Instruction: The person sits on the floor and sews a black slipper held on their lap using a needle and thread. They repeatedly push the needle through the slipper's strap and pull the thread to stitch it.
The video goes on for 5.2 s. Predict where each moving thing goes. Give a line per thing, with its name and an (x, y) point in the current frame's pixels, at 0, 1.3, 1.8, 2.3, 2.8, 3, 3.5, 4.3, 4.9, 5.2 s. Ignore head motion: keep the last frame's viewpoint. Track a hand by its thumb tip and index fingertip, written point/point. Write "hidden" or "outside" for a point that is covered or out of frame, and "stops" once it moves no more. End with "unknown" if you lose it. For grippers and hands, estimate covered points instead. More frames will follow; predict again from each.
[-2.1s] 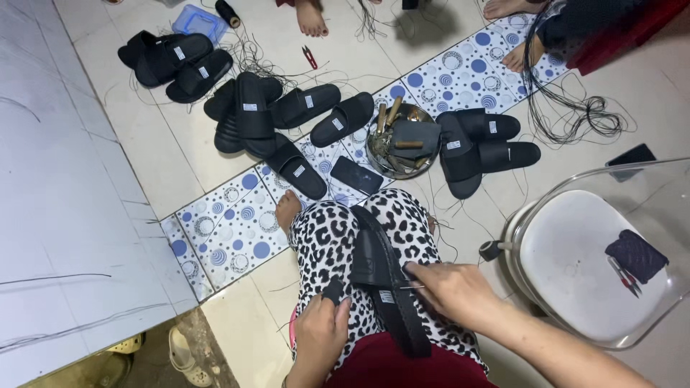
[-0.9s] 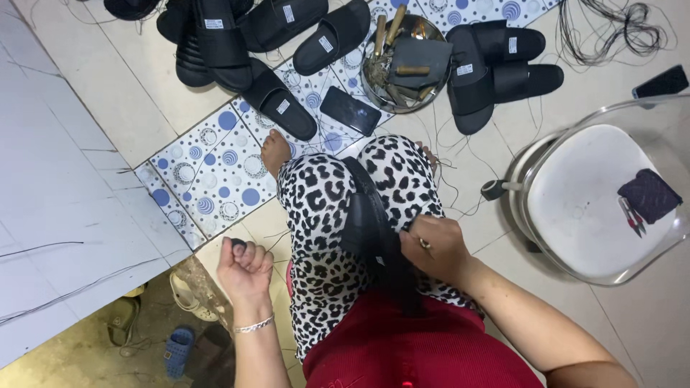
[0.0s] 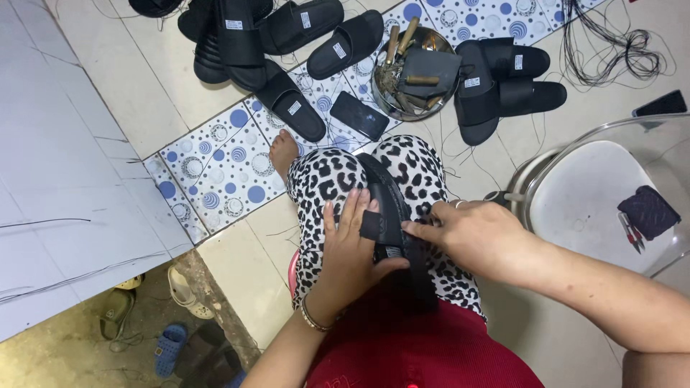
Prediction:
sewing awl needle: (415, 225) (422, 227) (443, 281) (451, 246) (666, 176) (609, 192) (453, 236) (443, 222) (416, 226) (415, 224)
black sewing thread: hidden hidden (354, 249) (348, 243) (261, 252) hidden hidden hidden hidden hidden
left hand: (408, 266)/(377, 200) (390, 257)/(385, 260) (341, 265)/(345, 250) (326, 262)/(333, 252) (198, 280)/(197, 290) (282, 264)/(270, 242) (376, 305)/(367, 297) (343, 315)/(353, 318) (402, 271)/(378, 202) (405, 269)/(378, 197)
right hand: (437, 236)/(419, 232) (454, 227)/(442, 226) (438, 296)/(447, 301) (453, 247)/(460, 253) outside/(660, 164) outside (428, 237)/(427, 239) (436, 201)/(424, 211) (433, 236)/(411, 221) (436, 234)/(413, 223)

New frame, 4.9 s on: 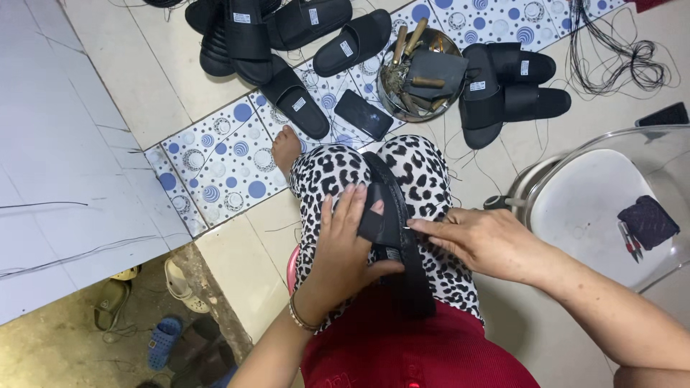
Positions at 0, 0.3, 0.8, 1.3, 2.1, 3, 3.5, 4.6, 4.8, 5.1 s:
sewing awl needle: (418, 224) (417, 223) (413, 219) (416, 222) (429, 235) (421, 226) (408, 219) (412, 214) (419, 225) (411, 218)
left hand: (402, 269)/(381, 200) (405, 268)/(381, 195) (409, 264)/(380, 195) (355, 278)/(352, 267) (381, 259)/(381, 267) (387, 244)/(386, 245) (384, 240)/(383, 242) (394, 243)/(391, 247) (388, 251)/(387, 254) (393, 242)/(390, 242)
right hand: (435, 235)/(413, 219) (438, 233)/(415, 221) (443, 225)/(415, 226) (416, 233)/(421, 229) (464, 240)/(432, 231) (442, 233)/(420, 228) (410, 232)/(407, 223) (417, 227)/(418, 221) (422, 237)/(413, 219) (419, 229)/(419, 220)

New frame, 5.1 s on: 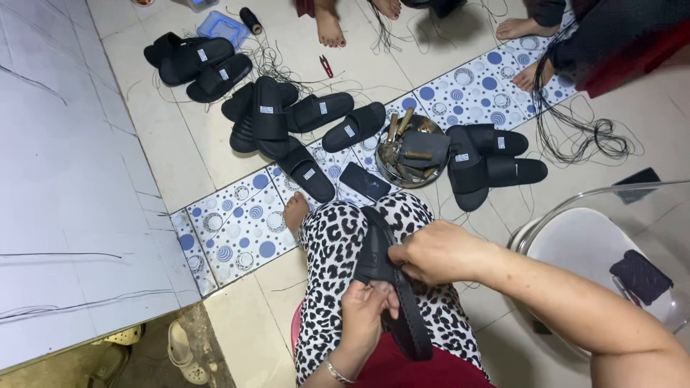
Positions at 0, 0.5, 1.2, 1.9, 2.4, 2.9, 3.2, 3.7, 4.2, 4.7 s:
sewing awl needle: (401, 259) (405, 262) (402, 259) (408, 264) (408, 261) (408, 261) (408, 260) (406, 262) (401, 259) (485, 270)
left hand: (388, 284)/(385, 284) (335, 325)/(340, 324) (375, 288)/(369, 296) (390, 293)/(391, 294) (319, 347)/(323, 348) (340, 346)/(348, 336) (297, 288)/(269, 267) (367, 329)/(369, 324) (385, 283)/(382, 284) (381, 296)/(376, 304)
right hand: (409, 268)/(408, 260) (406, 271)/(403, 261) (408, 270)/(404, 259) (409, 274)/(403, 262) (407, 270)/(407, 261) (411, 272)/(411, 263) (410, 271)/(411, 263) (407, 273)/(408, 264) (408, 267)/(406, 266) (490, 282)/(481, 264)

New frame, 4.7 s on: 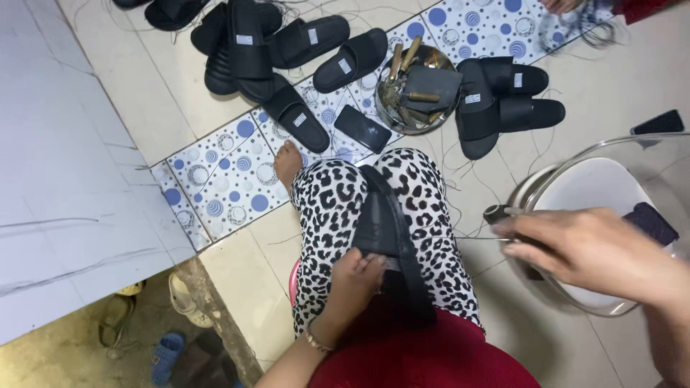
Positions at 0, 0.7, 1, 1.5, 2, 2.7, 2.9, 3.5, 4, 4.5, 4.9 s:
sewing awl needle: (505, 240) (460, 272) (426, 237) (529, 212) (424, 241) (412, 232) (413, 230) (410, 231) (400, 222) (398, 220) (425, 228)
black sewing thread: (458, 238) (380, 256) (375, 250) (297, 237) (289, 240) hidden hidden hidden hidden hidden hidden
left hand: (384, 261)/(378, 269) (367, 268)/(343, 288) (352, 262)/(334, 287) (255, 254)/(274, 255) (241, 240)/(257, 260) (398, 278)/(362, 212) (408, 279)/(374, 208) (351, 272)/(332, 276) (370, 302)/(379, 277) (385, 257)/(370, 261) (380, 261)/(373, 261)
right hand: (510, 255)/(499, 232) (432, 281)/(434, 286) (422, 236)/(419, 226) (547, 205)/(533, 175) (397, 232)/(420, 247) (428, 238)/(411, 228) (434, 237)/(413, 230) (405, 241)/(414, 227) (405, 238)/(403, 229) (410, 231)/(414, 233) (456, 233)/(436, 227)

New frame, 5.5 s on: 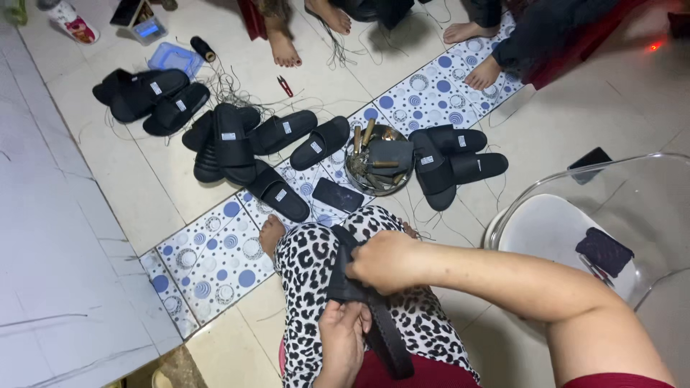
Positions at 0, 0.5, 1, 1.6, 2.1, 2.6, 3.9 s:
sewing awl needle: (358, 271) (432, 243) (375, 274) (359, 279) (382, 275) (376, 271) (401, 263)
black sewing thread: hidden (402, 252) hidden hidden hidden hidden (321, 308)
left hand: (361, 301)/(354, 302) (363, 301)/(357, 307) (359, 302)/(357, 295) (359, 298)/(361, 303) (354, 307)/(357, 315) (361, 300)/(364, 312) (305, 323)/(308, 307)
right hand: (375, 281)/(363, 277) (440, 257)/(432, 242) (385, 280)/(379, 270) (380, 285)/(361, 278) (421, 275)/(405, 277) (419, 264)/(388, 265) (407, 255)/(392, 256)

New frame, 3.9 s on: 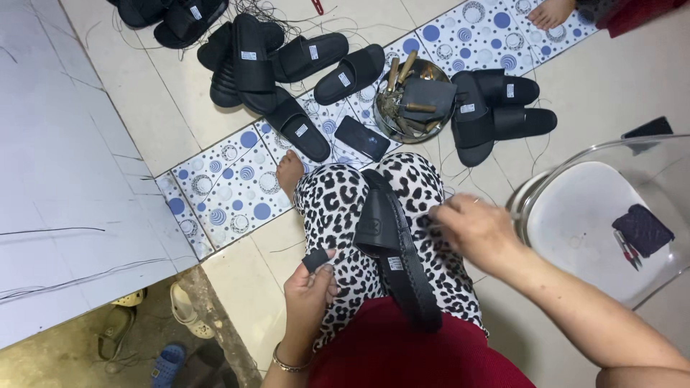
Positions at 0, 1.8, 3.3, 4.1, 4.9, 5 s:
black slide slipper: (394, 246) (392, 244) (390, 236) (395, 246) (400, 264) (396, 260)
sewing awl needle: (440, 221) (439, 234) (412, 225) (411, 226) (400, 228) (402, 231)
left hand: (329, 268)/(332, 252) (362, 273)/(337, 251) (406, 275)/(374, 202) (388, 273)/(366, 240) (397, 262)/(387, 266) (391, 262)/(387, 259)
right hand: (447, 214)/(431, 212) (409, 231)/(431, 244) (433, 230)/(411, 225) (410, 238)/(403, 219) (412, 243)/(397, 229) (414, 242)/(399, 230)

